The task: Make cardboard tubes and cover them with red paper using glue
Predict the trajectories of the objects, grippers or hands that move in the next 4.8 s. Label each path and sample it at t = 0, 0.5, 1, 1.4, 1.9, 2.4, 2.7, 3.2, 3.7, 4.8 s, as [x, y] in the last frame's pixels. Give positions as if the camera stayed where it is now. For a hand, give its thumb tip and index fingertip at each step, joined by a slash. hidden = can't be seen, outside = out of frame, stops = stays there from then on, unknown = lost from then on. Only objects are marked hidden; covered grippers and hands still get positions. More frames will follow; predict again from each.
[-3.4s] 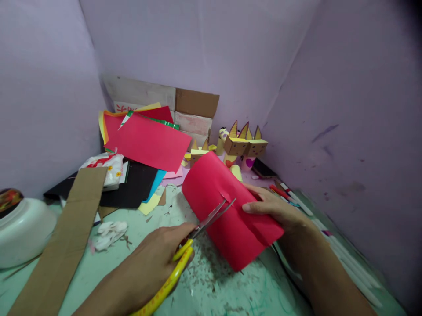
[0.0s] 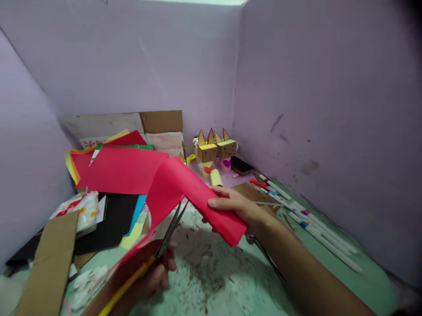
scissors with yellow and red handles: [160, 250] [155, 256] [153, 257] [158, 257] stops
red paper sheet with a cut: [181, 189] [179, 206] [185, 199] [188, 191] stops
left hand: [165, 260]/[176, 250] [153, 268]/[172, 259] [161, 267]/[165, 268] [166, 268]/[158, 278] [165, 268]/[167, 273] [167, 271]/[164, 280] [165, 271]/[166, 280] [165, 266]/[173, 267] [163, 265]/[167, 275] [160, 270]/[162, 280]
right hand: [206, 203]/[197, 194] [209, 197]/[192, 210] [205, 204]/[198, 201] [203, 210]/[198, 187] [205, 212]/[198, 187] [206, 213]/[200, 189] [206, 213]/[199, 187] stops

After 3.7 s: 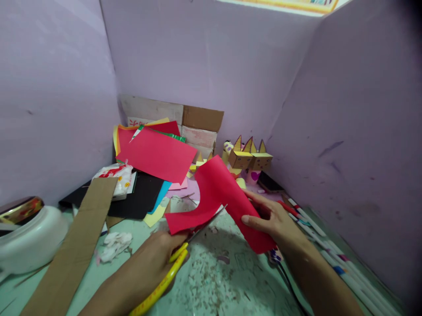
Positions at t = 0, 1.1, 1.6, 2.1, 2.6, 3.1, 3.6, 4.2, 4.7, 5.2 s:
scissors with yellow and red handles: [186, 243] [185, 242] [186, 241] [186, 242] [185, 242] [157, 211] [180, 229] [182, 229] [184, 237] [207, 250]
red paper sheet with a cut: [224, 194] [222, 193] [222, 193] [223, 194] [221, 191] [216, 215] [213, 238] [214, 238] [226, 219] [240, 187]
left hand: [191, 253]/[192, 264] [183, 256]/[184, 266] [185, 250]/[199, 244] [187, 248]/[192, 255] [187, 250]/[193, 251] [178, 216]/[170, 210] [200, 234]/[192, 227] [201, 232]/[193, 223] [189, 235]/[194, 215] unknown
right hand: [240, 215]/[236, 189] [239, 216]/[234, 189] [239, 217]/[234, 190] [241, 218]/[235, 190] [241, 214]/[239, 189] [228, 232]/[222, 207] [212, 221]/[204, 220] [209, 245]/[202, 215] [239, 218]/[229, 199] [253, 196]/[255, 178]

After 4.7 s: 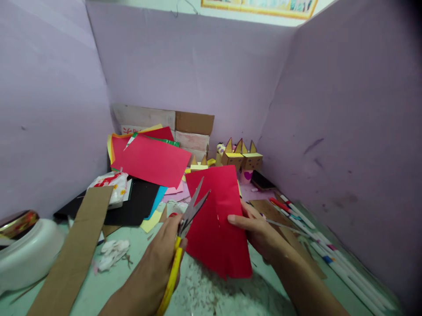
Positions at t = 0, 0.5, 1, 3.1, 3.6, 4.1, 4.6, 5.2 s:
scissors with yellow and red handles: [179, 239] [202, 250] [223, 261] hidden hidden [208, 261] [202, 262] [205, 252]
red paper sheet with a cut: [218, 219] [230, 188] [241, 179] [229, 182] [221, 187] [214, 202] [209, 205] [211, 203]
right hand: [229, 217]/[221, 199] [241, 196]/[244, 178] [240, 185]/[246, 168] [232, 195]/[229, 179] [230, 206]/[222, 175] [218, 231]/[211, 208] [218, 241]/[208, 207] [219, 228]/[214, 207]

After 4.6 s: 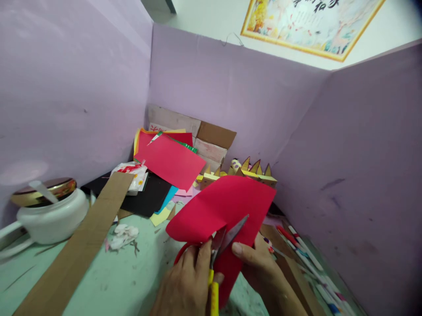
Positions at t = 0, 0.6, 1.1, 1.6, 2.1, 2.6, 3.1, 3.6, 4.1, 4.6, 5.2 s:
scissors with yellow and red handles: [212, 265] [212, 258] [211, 257] [211, 256] [212, 255] [209, 254] [210, 256] [202, 263] [194, 261] [186, 256] [182, 254]
red paper sheet with a cut: [228, 213] [228, 213] [225, 209] [226, 207] [230, 208] [233, 216] [230, 216] [235, 219] [236, 220] [234, 224] [235, 229]
left hand: [215, 271]/[210, 239] [216, 260]/[208, 239] [218, 260]/[212, 245] [221, 258]/[213, 254] [219, 255]/[215, 253] [220, 260]/[215, 253] [218, 264]/[219, 248] [207, 271]/[210, 272] [198, 268]/[201, 273] [194, 263]/[195, 272] [183, 258]/[193, 263]
right hand: [234, 248]/[225, 215] [233, 237]/[229, 217] [233, 240]/[230, 215] [234, 239]/[230, 216] [235, 238]/[231, 216] [237, 236]/[231, 219] [243, 230]/[235, 210] [243, 221]/[238, 215] [242, 223]/[236, 217] [238, 227]/[232, 215] [238, 235]/[230, 216]

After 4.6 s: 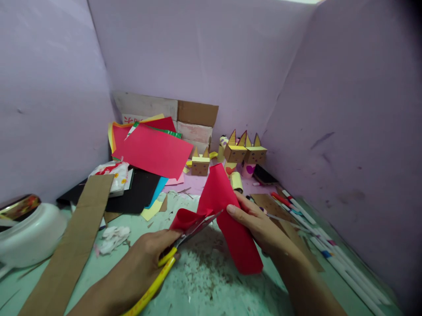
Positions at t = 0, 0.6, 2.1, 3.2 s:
red paper sheet with a cut: [222, 204] [223, 208] [222, 213] [227, 224]
left hand: [184, 251]/[187, 259] [175, 248]/[186, 249] [171, 265]/[176, 263] [175, 255]/[189, 251]
right hand: [225, 206]/[220, 194] [225, 214]/[217, 196] [227, 211]/[220, 209] [224, 216]/[213, 203]

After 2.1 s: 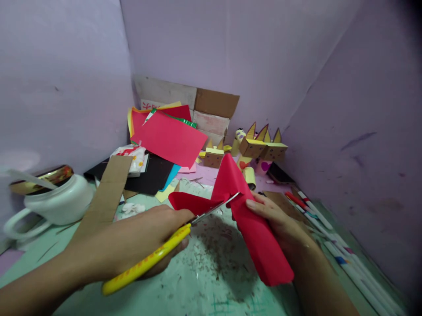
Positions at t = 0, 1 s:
red paper sheet with a cut: [237, 202] [242, 212]
left hand: [187, 241]/[190, 240] [191, 233]/[202, 232]
right hand: [243, 200]/[235, 198] [240, 205]/[228, 192]

